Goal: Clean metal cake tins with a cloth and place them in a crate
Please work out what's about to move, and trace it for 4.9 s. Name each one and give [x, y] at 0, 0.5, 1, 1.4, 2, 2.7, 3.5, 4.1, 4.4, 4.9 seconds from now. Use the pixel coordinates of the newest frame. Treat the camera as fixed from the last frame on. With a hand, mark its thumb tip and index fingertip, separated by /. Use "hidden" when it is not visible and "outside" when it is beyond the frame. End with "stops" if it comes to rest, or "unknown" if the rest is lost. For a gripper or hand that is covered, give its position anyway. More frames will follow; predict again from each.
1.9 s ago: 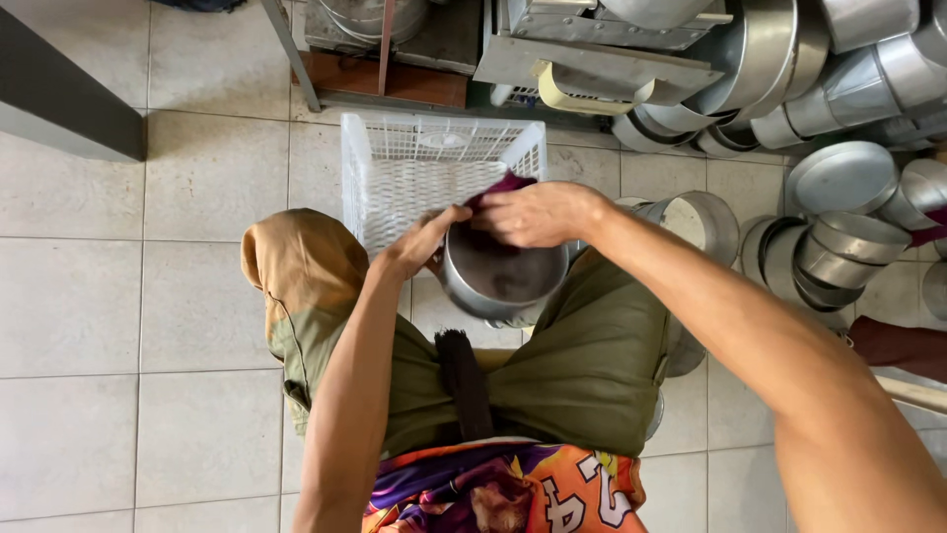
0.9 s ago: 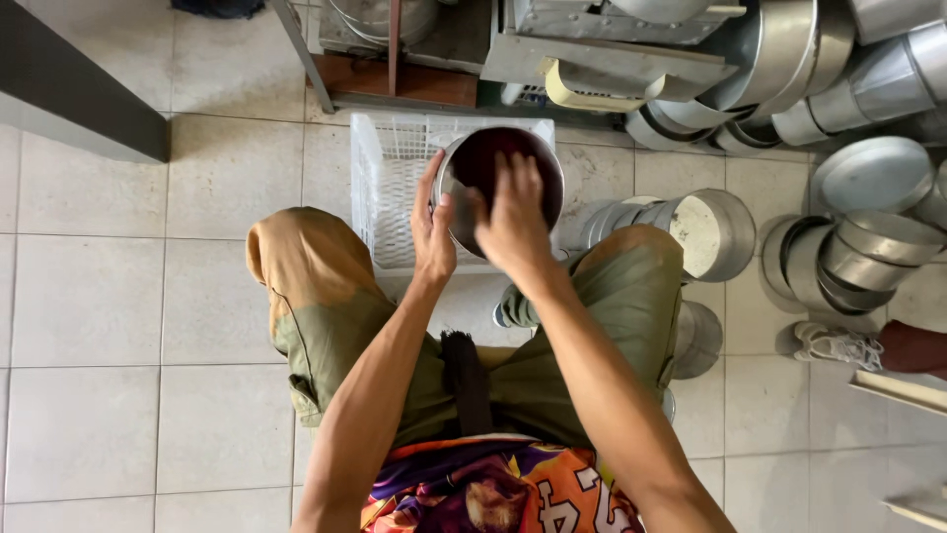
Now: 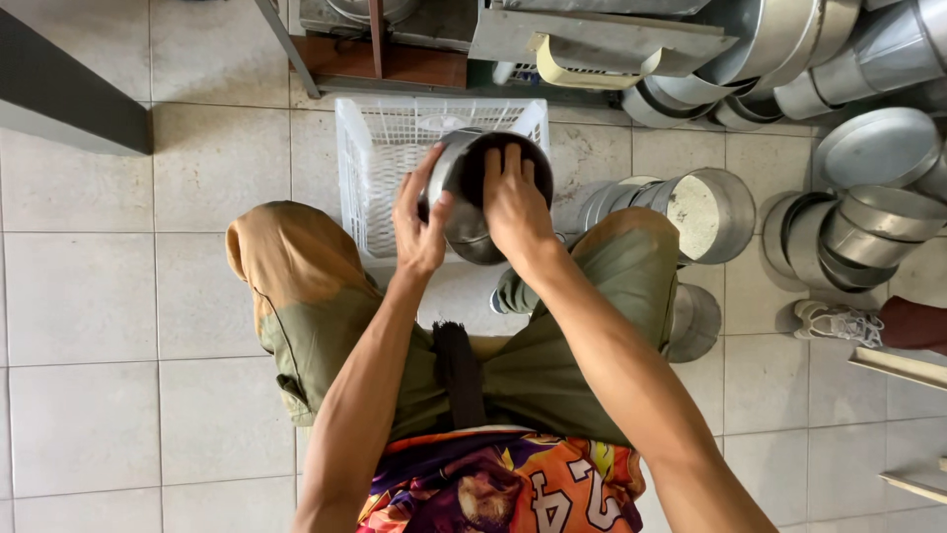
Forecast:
small round metal cake tin: [490, 195] [495, 195] [495, 202] [499, 225] [503, 205] [415, 190] [403, 180] [378, 162] [371, 160] [378, 158]
purple cloth: [491, 163] [471, 176] [473, 232] [459, 233] [475, 220] [525, 189] [473, 183] [472, 195] stops
left hand: [451, 194]/[440, 144] [450, 196]/[439, 154] [451, 186]/[450, 151] [463, 194]/[472, 170] [468, 191]/[463, 159] [403, 211]/[402, 224] [400, 200]/[378, 208] [404, 187]/[379, 185] [392, 175]/[383, 188] [419, 189]/[409, 181]
right hand: [499, 191]/[494, 157] [477, 196]/[480, 146] [485, 236]/[476, 229] [478, 229]/[456, 224] [468, 216]/[459, 199] [547, 171]/[541, 168] [488, 164]/[482, 163] [489, 188]/[474, 174] [482, 187]/[468, 172] [486, 183]/[473, 167]

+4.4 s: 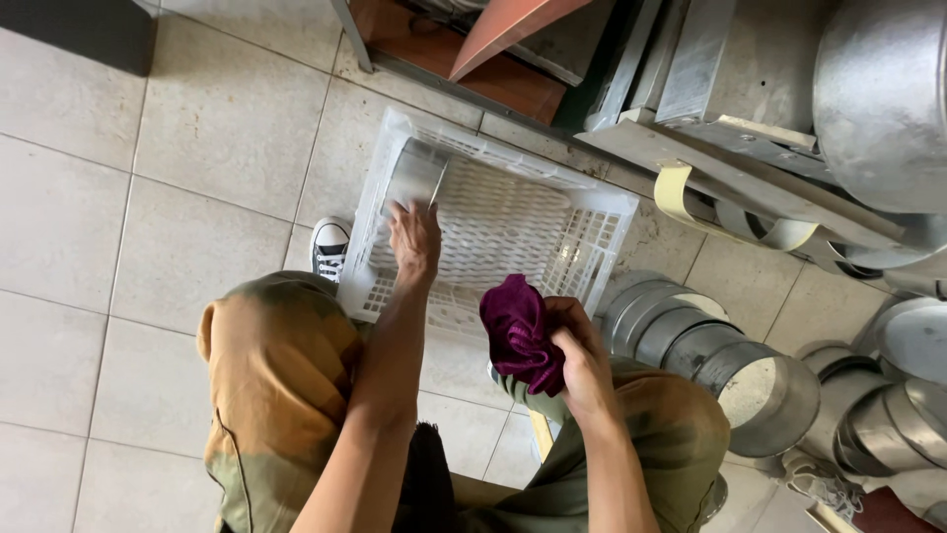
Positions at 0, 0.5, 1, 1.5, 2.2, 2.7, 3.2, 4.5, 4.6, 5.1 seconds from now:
larger round metal cake tin: [705, 505] [705, 505] [705, 505] [705, 505] [663, 460] outside [599, 327] [563, 379] [550, 370] [571, 387]
purple cloth: [522, 333] [528, 336] [571, 327] [843, 526] [628, 482] outside [619, 462] [529, 422] [495, 422] [516, 432]
left hand: [435, 205]/[419, 213] [461, 230]/[452, 210] [479, 243]/[490, 240] outside/[862, 519] outside [668, 493]/[679, 494] [415, 355]/[436, 329] [485, 395]/[518, 329] [477, 381]/[510, 317] [485, 422]/[518, 345]
right hand: [544, 333]/[533, 307] [551, 336]/[542, 308] [598, 327]/[609, 300] [858, 529]/[894, 525] [610, 483]/[632, 469] outside [598, 436]/[613, 419] [573, 455]/[569, 364] [521, 426]/[511, 354] [527, 431]/[543, 375]

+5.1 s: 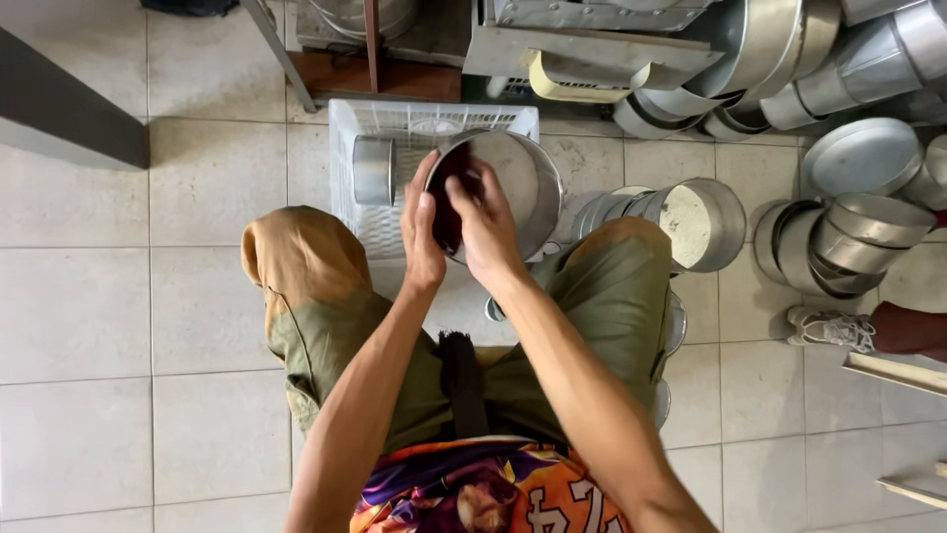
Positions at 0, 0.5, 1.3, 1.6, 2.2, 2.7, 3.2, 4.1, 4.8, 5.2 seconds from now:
larger round metal cake tin: [496, 194] [460, 187] [483, 235] [487, 237] [474, 242] [463, 232] [457, 218] [497, 242] [467, 226] [468, 231]
purple cloth: [448, 195] [471, 225] [556, 199] [571, 195] [454, 208] [467, 196] [438, 189] [541, 196] [508, 188] [482, 199]
left hand: [426, 195]/[435, 153] [401, 176]/[410, 137] [437, 168]/[473, 179] [435, 187]/[436, 235] [441, 200]/[447, 250] [432, 179]/[434, 238] [419, 192]/[428, 214] [440, 196]/[453, 204] [401, 188]/[410, 243] [416, 188]/[416, 236]
right hand: [447, 176]/[452, 154] [454, 285]/[439, 237] [549, 191]/[530, 189] [613, 178]/[588, 168] [458, 206]/[454, 169] [466, 204]/[470, 156] [414, 215]/[415, 148] [529, 197]/[529, 195] [516, 178]/[502, 148] [487, 193]/[491, 151]

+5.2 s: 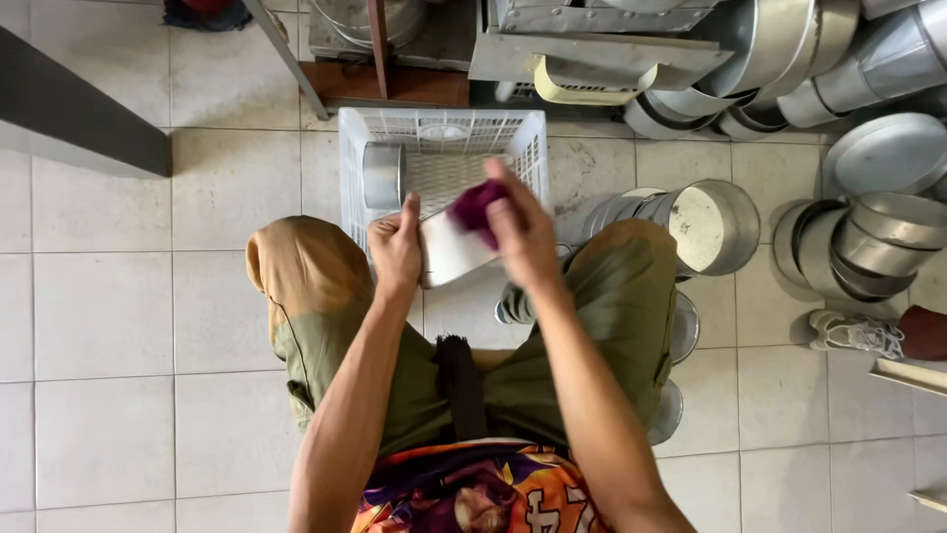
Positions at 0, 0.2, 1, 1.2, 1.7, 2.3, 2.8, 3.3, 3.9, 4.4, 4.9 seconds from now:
larger round metal cake tin: [466, 240] [472, 235] [497, 238] [484, 264] [469, 243] [475, 242] [483, 266] [473, 239] [475, 245] [484, 240] [469, 258]
purple cloth: [478, 209] [527, 199] [554, 220] [517, 236] [510, 201] [532, 211] [515, 228] [526, 204] [537, 217] [549, 209] [461, 315]
left hand: [417, 198]/[417, 245] [403, 203]/[409, 246] [439, 219]/[444, 188] [474, 235]/[454, 256] [420, 202]/[419, 254] [409, 199]/[415, 244] [470, 228]/[451, 260] [398, 199]/[403, 242] [412, 201]/[426, 211] [430, 192]/[435, 215] [415, 270]/[438, 272]
right hand: [483, 203]/[487, 162] [526, 181]/[521, 154] [544, 210]/[539, 224] [505, 241]/[499, 212] [499, 207]/[495, 174] [537, 199]/[511, 184] [522, 221]/[515, 189] [530, 194]/[519, 171] [540, 207]/[526, 202] [554, 211]/[550, 206] [414, 351]/[419, 286]

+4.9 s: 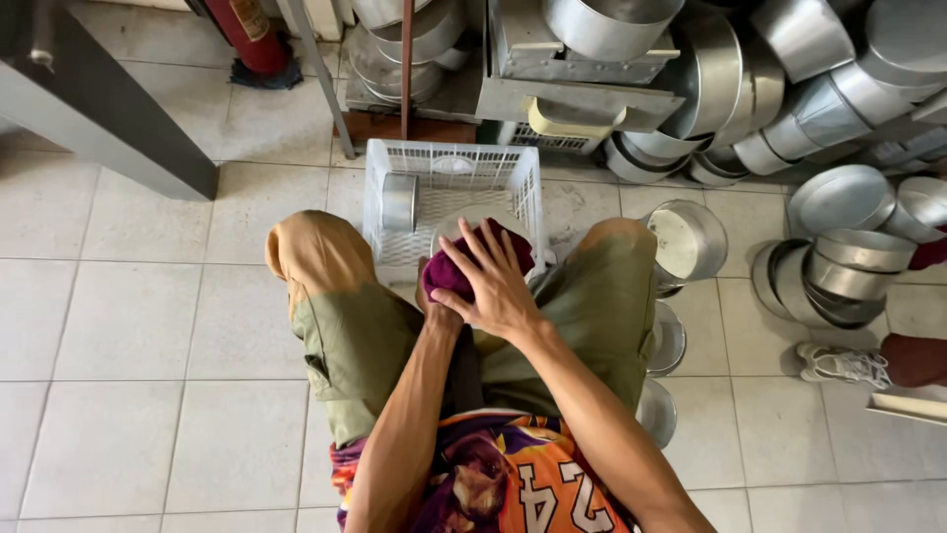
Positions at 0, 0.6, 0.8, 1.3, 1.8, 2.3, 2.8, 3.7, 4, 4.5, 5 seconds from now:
larger round metal cake tin: [476, 246] [476, 235] [467, 245] [467, 243] [457, 237] [462, 236] [499, 218] [481, 224] [505, 245] [489, 234] [470, 215]
purple cloth: [471, 266] [452, 244] [471, 207] [468, 204] [438, 203] [522, 242] [478, 249] [441, 250] [542, 214] [507, 249] [507, 214]
left hand: [430, 252]/[449, 260] [416, 243]/[437, 238] [408, 236]/[430, 231] [409, 232]/[433, 227] [400, 234]/[425, 226] [431, 226]/[444, 219] [431, 218]/[440, 195] [422, 226]/[428, 195] [463, 227]/[468, 208] [458, 222]/[448, 194] [487, 236]/[460, 195]
right hand: [430, 296]/[437, 240] [405, 268]/[410, 230] [471, 213]/[486, 182] [469, 208]/[480, 178] [437, 202]/[445, 174] [537, 211]/[513, 204] [457, 259]/[466, 235] [435, 257]/[431, 256] [524, 257]/[532, 259] [504, 266]/[504, 258] [512, 195]/[504, 191]

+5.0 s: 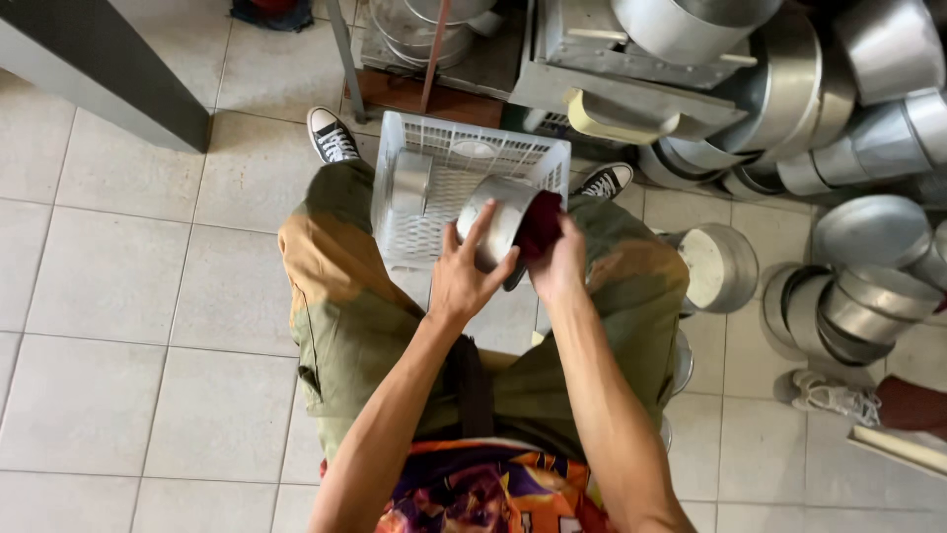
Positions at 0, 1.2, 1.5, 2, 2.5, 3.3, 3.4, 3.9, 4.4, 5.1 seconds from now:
small round metal cake tin: [410, 182] [403, 151] [407, 158] [409, 160] [404, 154] [422, 177] stops
larger round metal cake tin: [500, 224] [446, 178] [445, 171] [444, 167] [441, 167] [458, 180] stops
purple cloth: [540, 225] [449, 219] [444, 213] [445, 207] [455, 209] [465, 218] [463, 217] [473, 220] stops
white plastic crate: [468, 198] [468, 198] [468, 198] [468, 198] [468, 198] [490, 208] stops
left hand: [518, 254]/[494, 203] [422, 194]/[409, 172] [422, 201]/[415, 179] [422, 201]/[409, 174] [418, 201]/[411, 164] [399, 192]/[394, 173] [399, 189]/[392, 170] [434, 216]/[432, 189] stops
right hand: [549, 204]/[540, 198] [461, 192]/[454, 193] [460, 187]/[455, 187] [460, 182]/[453, 182] [450, 178]/[456, 186] [467, 197]/[462, 195] [463, 195]/[459, 192] [466, 197]/[472, 187] [464, 196]/[465, 192] [465, 200]/[477, 184]

